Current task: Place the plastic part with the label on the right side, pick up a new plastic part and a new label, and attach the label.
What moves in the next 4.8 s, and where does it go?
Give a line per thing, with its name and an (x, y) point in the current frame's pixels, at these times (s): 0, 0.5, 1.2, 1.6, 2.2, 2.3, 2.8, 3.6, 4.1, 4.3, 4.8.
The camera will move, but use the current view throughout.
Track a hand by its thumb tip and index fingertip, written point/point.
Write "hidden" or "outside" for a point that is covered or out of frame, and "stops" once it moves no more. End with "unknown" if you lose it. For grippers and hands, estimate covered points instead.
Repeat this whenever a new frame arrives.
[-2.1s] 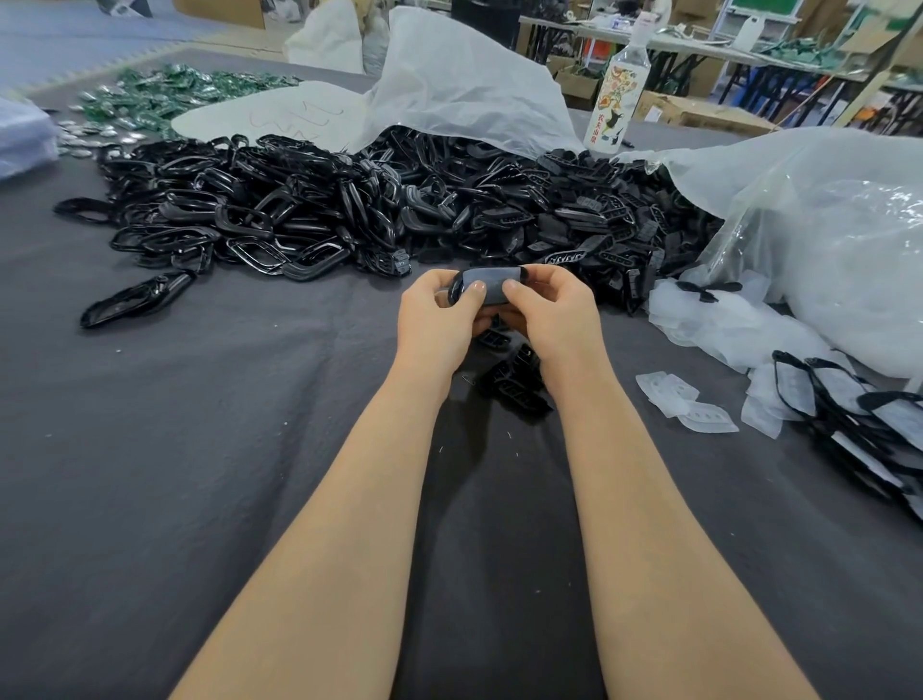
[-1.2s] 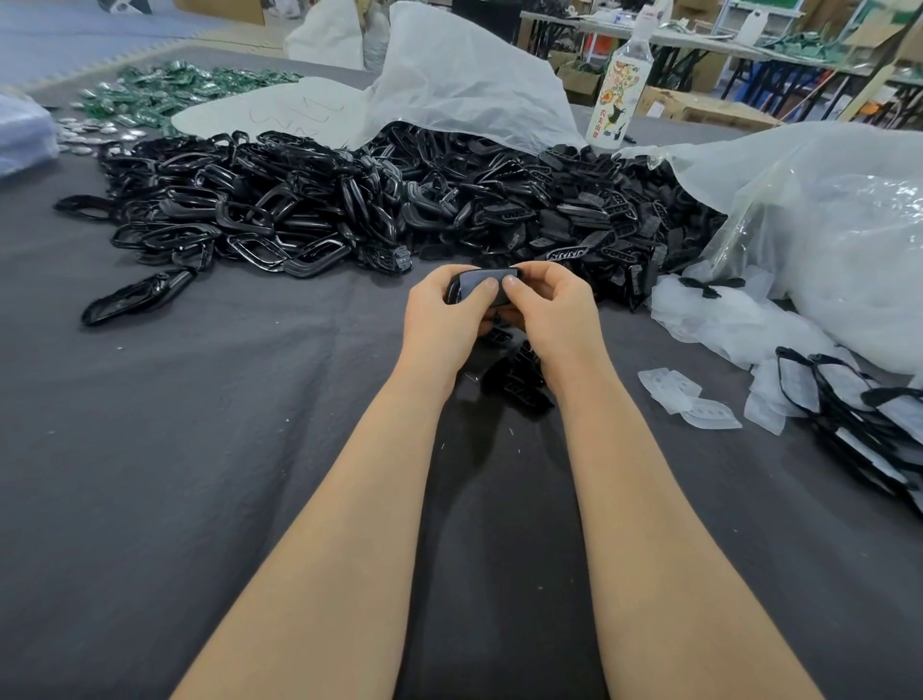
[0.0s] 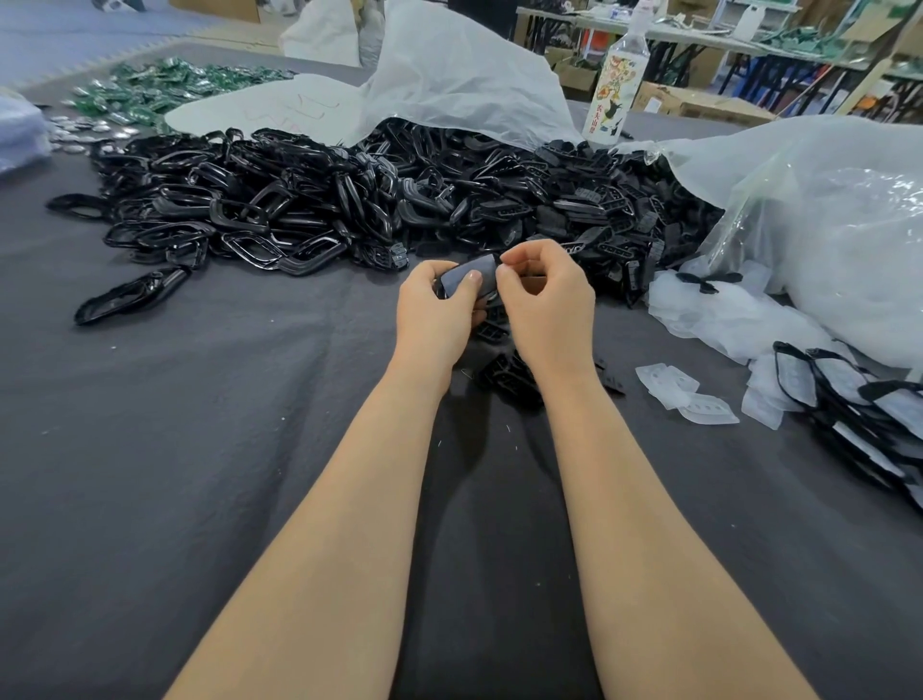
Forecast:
left hand: (469, 268)/(464, 260) (474, 269)/(468, 265) (473, 269)/(469, 264) (475, 271)/(472, 264) (486, 272)/(482, 266) (484, 272)/(481, 267) (484, 269)/(482, 266) (474, 271)/(471, 262) (468, 265)/(467, 259) (468, 263)/(467, 256) (472, 264)/(475, 259)
right hand: (505, 267)/(502, 261) (494, 273)/(491, 266) (490, 271)/(488, 267) (489, 268)/(491, 269) (500, 275)/(501, 262) (498, 275)/(498, 265) (497, 278)/(497, 269) (511, 274)/(499, 260) (483, 277)/(485, 268) (481, 273)/(487, 269) (495, 265)/(497, 268)

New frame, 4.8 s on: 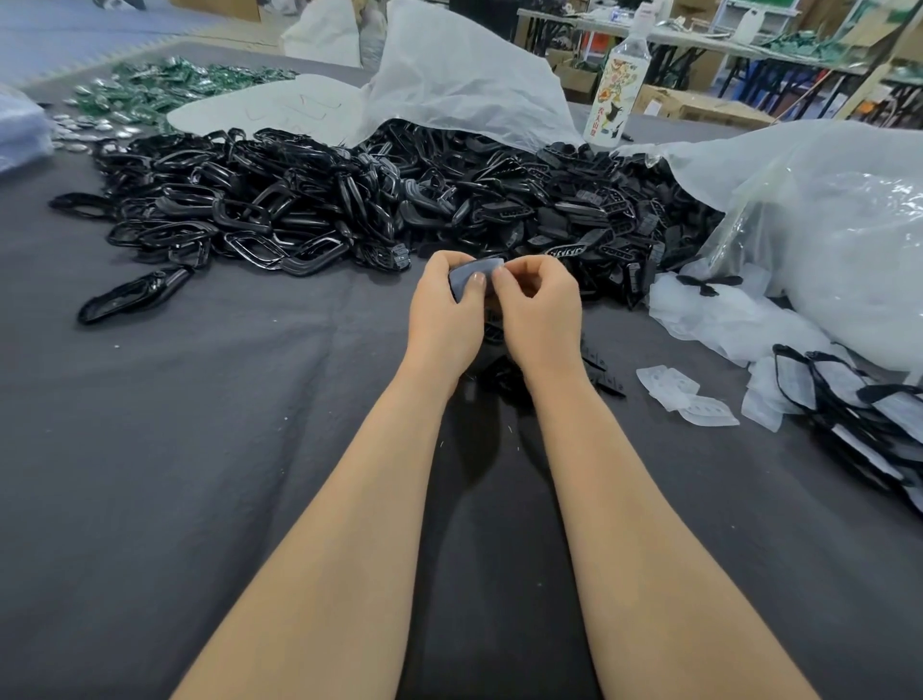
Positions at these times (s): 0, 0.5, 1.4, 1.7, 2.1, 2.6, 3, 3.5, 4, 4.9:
black plastic part: (472, 277) (486, 280) (478, 283) (478, 283) (484, 282) (490, 287) stops
translucent label: (473, 274) (484, 279) (478, 282) (478, 282) (486, 283) (493, 287) stops
left hand: (475, 265)/(478, 261) (484, 272)/(488, 264) (480, 273)/(480, 265) (491, 273)/(495, 271) (484, 270)/(496, 269) (474, 277)/(471, 271) (483, 280)/(482, 259) (486, 284)/(478, 256) (466, 285)/(471, 256) (480, 287)/(476, 259)
right hand: (498, 267)/(500, 269) (502, 281)/(492, 273) (503, 277)/(493, 274) (501, 276)/(497, 274) (500, 277)/(489, 273) (512, 275)/(509, 273) (513, 282)/(518, 272) (506, 291)/(516, 269) (516, 293)/(512, 273) (520, 286)/(517, 278)

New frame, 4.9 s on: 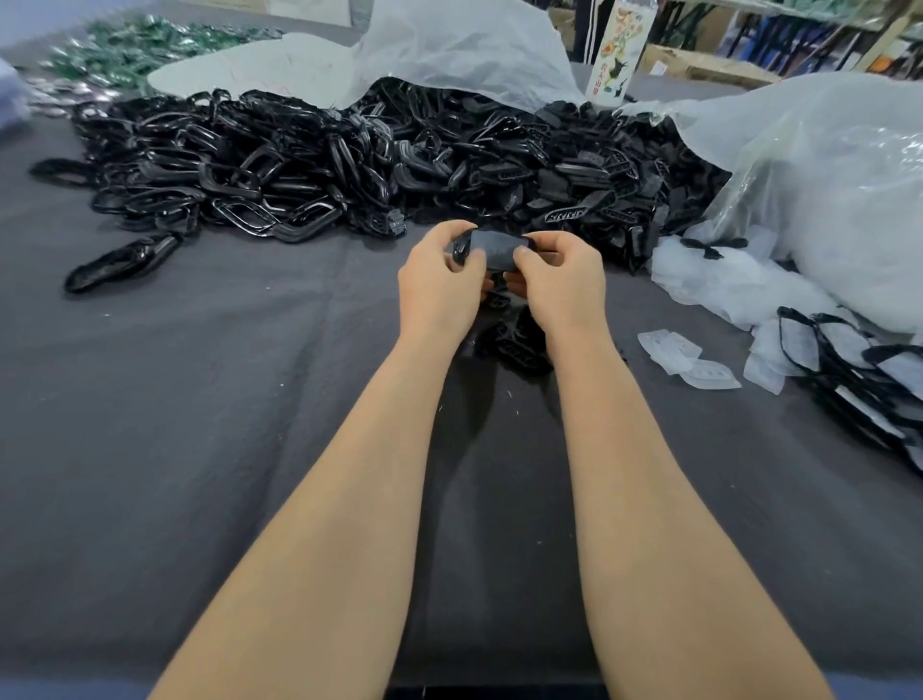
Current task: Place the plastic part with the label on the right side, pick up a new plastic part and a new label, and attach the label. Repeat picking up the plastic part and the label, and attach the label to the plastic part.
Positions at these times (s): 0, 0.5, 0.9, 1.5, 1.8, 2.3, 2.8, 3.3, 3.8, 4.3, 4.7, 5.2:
black plastic part: (492, 250) (489, 243) (492, 248) (489, 246) (488, 247) (489, 247) (487, 244) (492, 250) (499, 254) (499, 247) (812, 303) (903, 360)
translucent label: (496, 250) (493, 242) (495, 248) (493, 246) (492, 246) (492, 246) (490, 242) (495, 249) (505, 256) (503, 247) (820, 306) (904, 373)
left hand: (477, 250)/(472, 221) (471, 242)/(470, 218) (471, 243)/(476, 227) (471, 250)/(476, 222) (470, 251)/(474, 224) (469, 250)/(471, 222) (465, 250)/(465, 222) (474, 247)/(473, 226) (491, 256)/(499, 233) (486, 246)/(491, 222) (791, 284)/(777, 278) (878, 332)/(850, 318)
right hand: (518, 249)/(515, 241) (509, 253)/(511, 229) (514, 244)/(514, 233) (510, 255)/(510, 232) (509, 256)/(511, 233) (507, 256)/(509, 233) (501, 256)/(505, 230) (516, 248)/(513, 235) (505, 251)/(510, 242) (532, 245)/(507, 234) (853, 315)/(860, 316) outside

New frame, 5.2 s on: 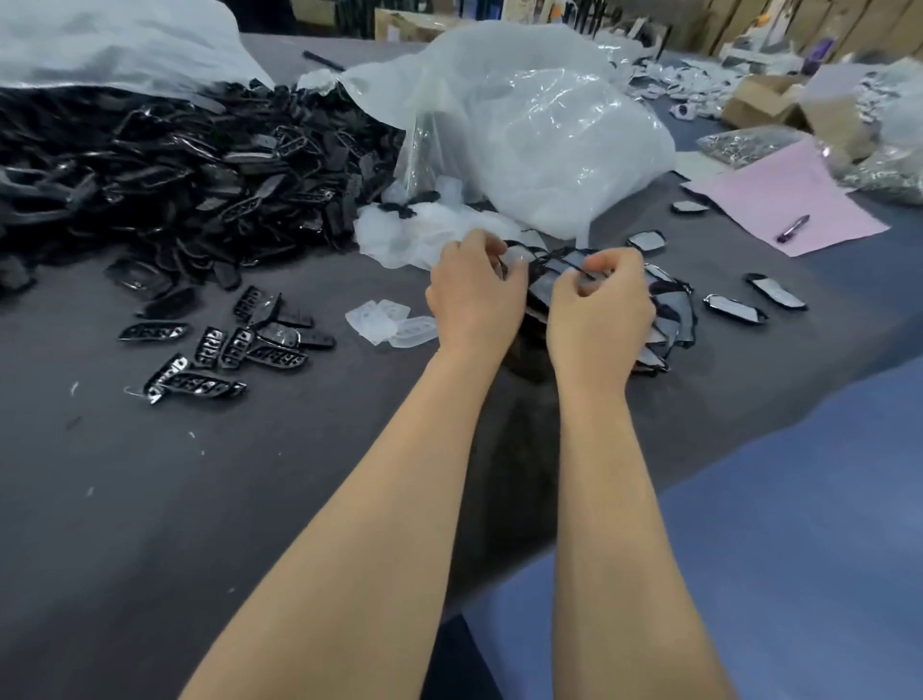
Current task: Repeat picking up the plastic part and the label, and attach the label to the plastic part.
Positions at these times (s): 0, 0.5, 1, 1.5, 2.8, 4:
black plastic frame: hidden hidden hidden (112, 259) (96, 272) (134, 255)
black plastic insert: hidden hidden (126, 271) (134, 281) (140, 257) (146, 260)
left hand: (520, 252)/(504, 245) (51, 251)/(48, 237) outside (108, 292)/(136, 284) (71, 283)/(55, 273) (122, 273)/(105, 267)
right hand: (576, 268)/(587, 259) (122, 271)/(116, 264) (140, 270)/(150, 252) (119, 272)/(134, 275) (159, 264)/(140, 257) (174, 258)/(170, 256)

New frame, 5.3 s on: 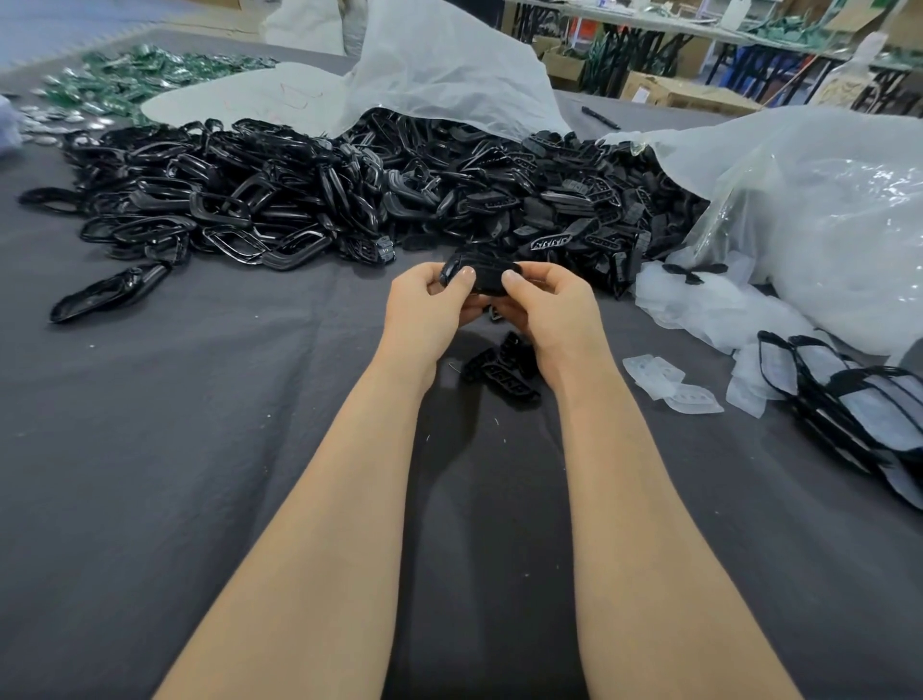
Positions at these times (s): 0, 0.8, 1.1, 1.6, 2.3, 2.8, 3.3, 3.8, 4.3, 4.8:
black plastic frame: (480, 273) (481, 281) (476, 277) (476, 278) (482, 271) (480, 269) (473, 266) (471, 267) (454, 224) (464, 249)
black plastic insert: (486, 277) (486, 282) (482, 279) (481, 280) (488, 273) (486, 269) (479, 266) (477, 267) (457, 224) (467, 252)
translucent label: (658, 377) (658, 377) (658, 377) (610, 368) (575, 294) (553, 269) (542, 268) (536, 268) (525, 254) (534, 256)
left hand: (463, 274)/(475, 275) (470, 279)/(472, 276) (465, 277)/(464, 269) (466, 276)/(465, 269) (465, 276)/(471, 259) (461, 273)/(461, 258) (448, 270)/(440, 255) (449, 272)/(439, 255) (453, 252)/(454, 242) (451, 266)/(443, 257)
right hand: (504, 276)/(504, 267) (504, 274)/(502, 270) (624, 311)/(643, 291) (612, 308)/(603, 278) (605, 274)/(605, 277) (548, 272)/(546, 261) (542, 272)/(553, 254) (555, 259)/(541, 255) (546, 246)/(541, 246) (534, 268)/(548, 259)

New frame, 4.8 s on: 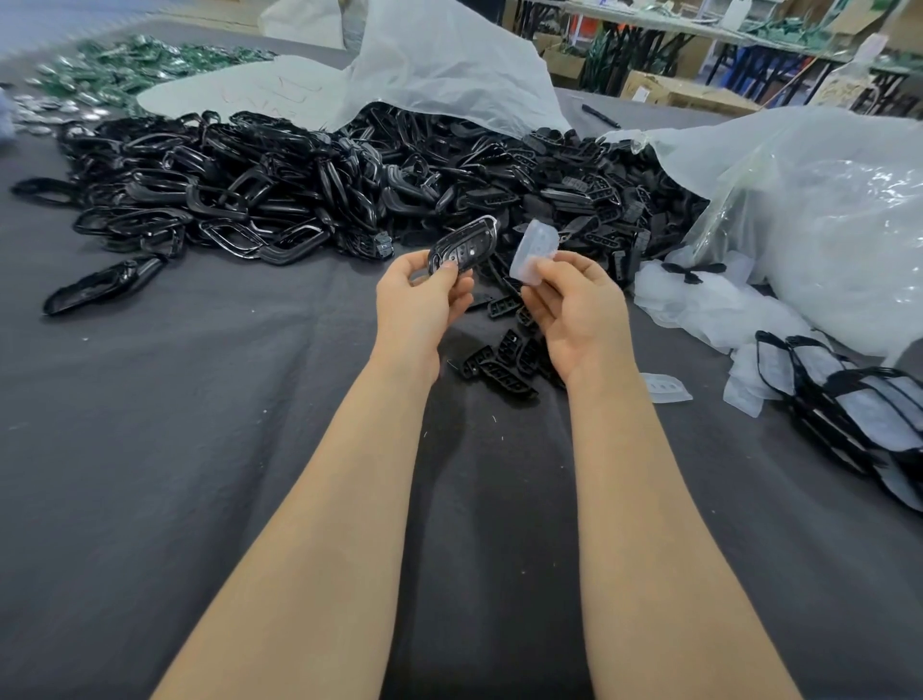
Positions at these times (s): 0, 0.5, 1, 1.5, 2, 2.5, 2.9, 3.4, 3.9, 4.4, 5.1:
black plastic frame: (463, 245) (463, 249) (468, 260) (471, 259) (491, 261) (502, 261) (502, 266) (497, 275) (503, 278) (497, 280) (485, 280)
translucent label: (534, 253) (533, 251) (502, 240) (528, 239) (499, 264) (507, 260) (509, 266) (506, 277) (511, 280) (504, 279) (493, 279)
left hand: (449, 263)/(441, 254) (445, 263)/(438, 253) (451, 266)/(445, 250) (451, 266)/(449, 250) (479, 269)/(483, 252) (487, 270)/(488, 254) (484, 272)/(489, 255) (478, 274)/(489, 255) (484, 278)/(494, 257) (480, 281)/(486, 266) (477, 271)/(485, 258)
right hand: (533, 266)/(547, 257) (529, 261)/(542, 236) (531, 245)/(525, 242) (546, 241)/(549, 231) (522, 256)/(517, 256) (525, 258)/(545, 246) (523, 267)/(528, 251) (519, 284)/(513, 274) (519, 286)/(508, 285) (526, 277)/(515, 273) (508, 269)/(498, 266)

